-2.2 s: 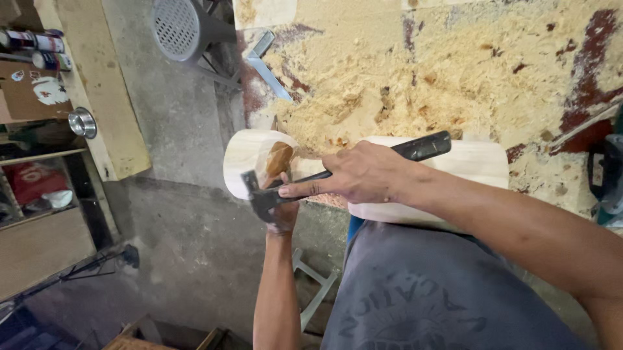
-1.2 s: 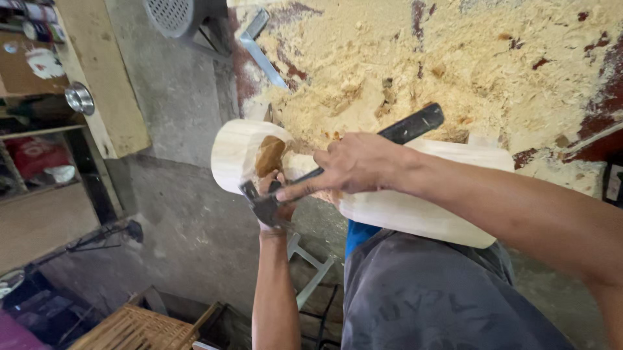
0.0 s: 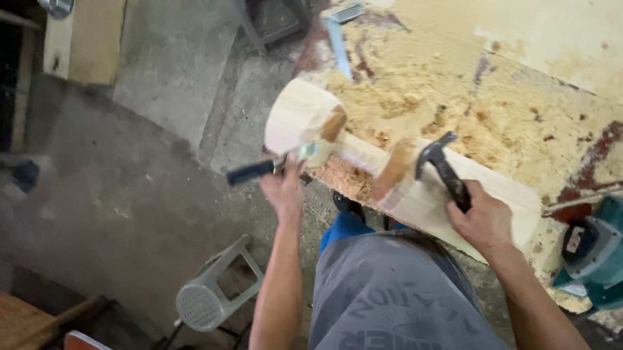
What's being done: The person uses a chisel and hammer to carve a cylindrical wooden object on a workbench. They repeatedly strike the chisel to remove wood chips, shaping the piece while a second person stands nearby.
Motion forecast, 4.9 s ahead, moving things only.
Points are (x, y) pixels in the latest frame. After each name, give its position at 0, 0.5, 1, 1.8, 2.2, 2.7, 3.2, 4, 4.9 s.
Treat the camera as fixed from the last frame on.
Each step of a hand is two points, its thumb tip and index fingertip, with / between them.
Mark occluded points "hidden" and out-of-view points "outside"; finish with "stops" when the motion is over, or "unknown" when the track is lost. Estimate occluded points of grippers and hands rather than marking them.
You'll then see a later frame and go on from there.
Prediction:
black-handled claw hammer: (451, 179) (422, 183) (353, 132) (292, 146) (318, 150) (394, 166) (391, 166) (392, 175) (417, 160)
dark-handled chisel: (273, 166) (308, 134) (314, 128) (318, 131) (320, 130) (355, 168) (299, 123) hidden (345, 186)
left hand: (292, 158)/(281, 160) (321, 135)/(308, 127) (330, 135)/(313, 120) (330, 139)/(307, 120) (328, 143)/(319, 131) (356, 165)/(354, 154) (327, 134)/(322, 129) (329, 148)/(322, 138) (346, 180)/(347, 174)
right hand: (451, 205)/(462, 189) (425, 209)/(439, 185) (383, 159)/(340, 119) (302, 159)/(255, 134) (327, 173)/(270, 143) (382, 164)/(333, 136) (381, 170)/(319, 134) (353, 177)/(283, 167) (411, 172)/(371, 139)

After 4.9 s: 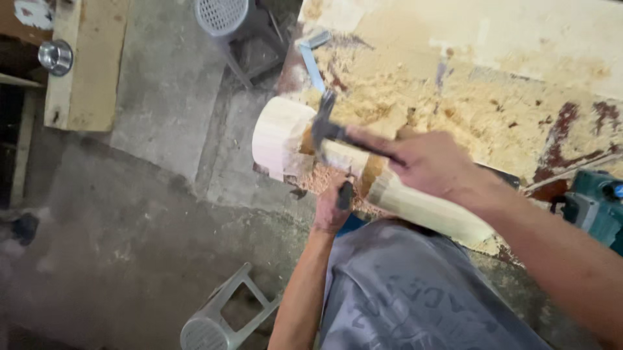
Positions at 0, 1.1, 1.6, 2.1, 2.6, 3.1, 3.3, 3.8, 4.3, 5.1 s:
black-handled claw hammer: (399, 153) (327, 127) (359, 136) (330, 142) (360, 137) (358, 142) (380, 145) (353, 153) (378, 149) (376, 164)
dark-handled chisel: (344, 192) (280, 150) (279, 154) (278, 158) (278, 161) (280, 160) (281, 159) (284, 158) hidden hidden
left hand: (344, 187)/(344, 180) (295, 149)/(283, 143) (305, 157)/(298, 156) (304, 161)/(289, 146) (298, 158)/(291, 147) (303, 153)/(297, 146) (308, 155)/(301, 146) (300, 160)/(293, 156) (306, 160)/(302, 150) (286, 165)/(303, 161)
right hand: (396, 164)/(355, 140) (318, 138)/(261, 121) (335, 143)/(276, 145) (341, 158)/(279, 141) (352, 153)/(325, 132) (359, 155)/(304, 147) (353, 156)/(305, 150) (351, 161)/(309, 153) (357, 164)/(317, 162) (364, 162)/(323, 161)

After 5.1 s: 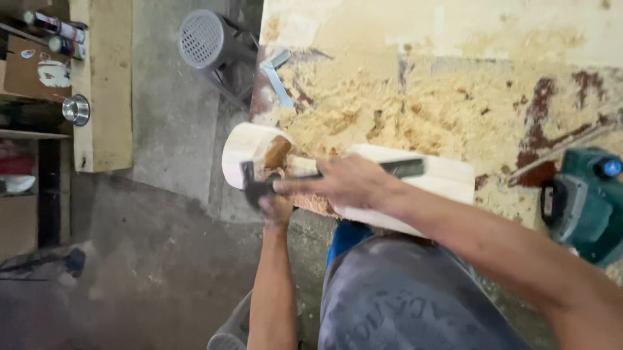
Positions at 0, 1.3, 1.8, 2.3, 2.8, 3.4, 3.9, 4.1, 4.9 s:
black-handled claw hammer: (326, 178) (484, 144) (484, 144) (484, 144) (486, 148) (504, 123) (323, 86) (235, 97) (188, 95)
dark-handled chisel: hidden (250, 193) (257, 168) (206, 220) (183, 189) (242, 161) (254, 154) (259, 153) (262, 156)
carved wooden cylinder with narrow neck: (350, 177) (370, 183) (371, 187) (340, 187) stops
left hand: (265, 180)/(284, 174) (251, 183)/(258, 183) (260, 166)/(257, 173) (198, 204)/(216, 204) (187, 186)/(190, 180) (262, 161)/(250, 158) (267, 158)/(251, 150) (273, 158)/(257, 151) (280, 160)/(252, 149)
right hand: (319, 176)/(277, 181) (519, 189)/(491, 176) (507, 188)/(485, 184) (508, 163)/(518, 154) (483, 156)/(494, 130) (492, 131)/(499, 108) (330, 106)/(307, 68) (251, 104)/(203, 85) (200, 119)/(152, 103)

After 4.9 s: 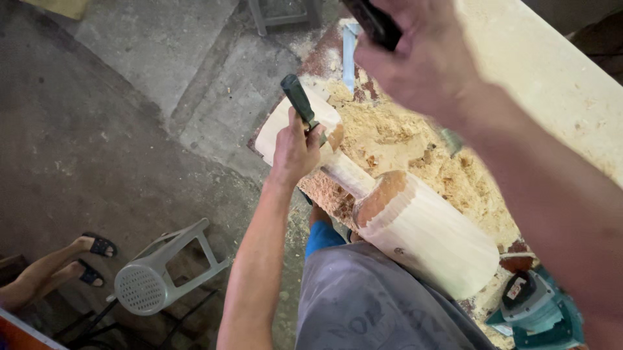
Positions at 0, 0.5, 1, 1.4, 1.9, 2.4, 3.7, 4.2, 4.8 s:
black-handled claw hammer: (375, 21) (421, 94) (422, 137) (388, 78) (384, 12) (293, 62) (350, 110) (413, 123) (416, 69)
dark-handled chisel: (306, 114) (302, 116) (345, 182) (285, 122) (291, 121) (295, 124) (306, 140) (314, 171) (296, 107)
left hand: (321, 130)/(300, 101) (315, 132)/(304, 115) (345, 179)/(342, 168) (298, 124)/(291, 111) (304, 129)/(296, 120) (311, 132)/(297, 121) (314, 146)/(305, 137) (328, 167)/(330, 161) (310, 112)/(295, 96)
right hand: (350, 58)/outside (383, 102)/(328, 91) (398, 143)/(342, 119) (393, 93)/(326, 37) (373, 44)/(401, 40) (296, 77)/(225, 35) (351, 131)/(306, 91) (419, 138)/(379, 96) (410, 77)/(359, 17)

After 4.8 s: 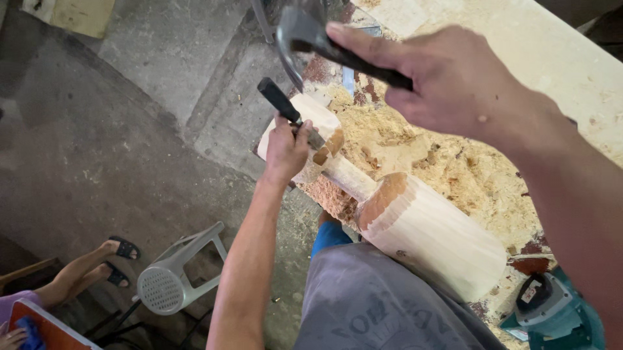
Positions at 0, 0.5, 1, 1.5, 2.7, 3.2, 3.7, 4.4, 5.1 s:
black-handled claw hammer: (399, 80) (377, 81) (397, 107) (386, 58) (411, 155) (420, 138) (394, 138) (389, 157) (387, 186)
dark-handled chisel: (294, 117) (302, 118) (310, 124) (304, 120) (306, 146) (345, 201) (288, 135) (311, 166) (299, 153)
left hand: (307, 121)/(292, 105) (313, 130)/(299, 117) (317, 132)/(299, 121) (318, 134)/(302, 122) (318, 139)/(310, 129) (337, 208)/(352, 194) (303, 137)/(290, 132) (314, 154)/(314, 140) (316, 165)/(319, 149)
right hand: (396, 86)/(337, 34) (365, 91)/(298, 53) (381, 109)/(309, 91) (374, 68)/(353, 5) (391, 157)/(350, 123) (422, 159)/(416, 99) (395, 147)/(360, 97) (357, 171)/(294, 152) (375, 195)/(334, 182)

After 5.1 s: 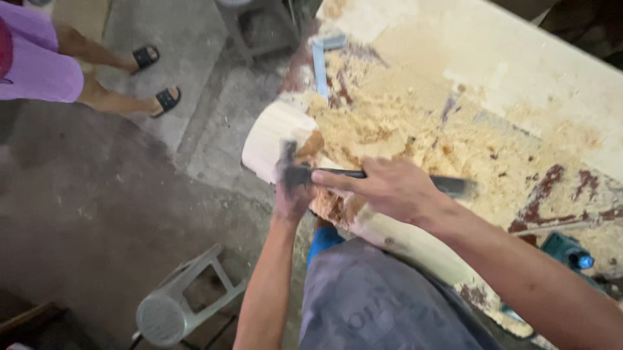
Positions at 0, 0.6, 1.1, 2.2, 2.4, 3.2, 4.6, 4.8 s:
black-handled claw hammer: (370, 180) (409, 162) (363, 134) (341, 154) (371, 163) (395, 177) (374, 175) (381, 177)
dark-handled chisel: (293, 161) (279, 150) (281, 146) hidden hidden hidden hidden hidden
left hand: (311, 172)/(313, 157) (295, 152)/(285, 149) (292, 149)/(280, 140) (302, 168)/(298, 158) (300, 164)/(296, 148) (298, 159)/(298, 149) (289, 159)/(289, 153) (293, 162)/(292, 155)
right hand: (360, 189)/(319, 180) (407, 176)/(395, 133) (358, 149)/(315, 113) (340, 174)/(294, 152) (348, 199)/(304, 155) (355, 183)/(310, 168) (368, 180)/(326, 161) (361, 182)/(315, 165)

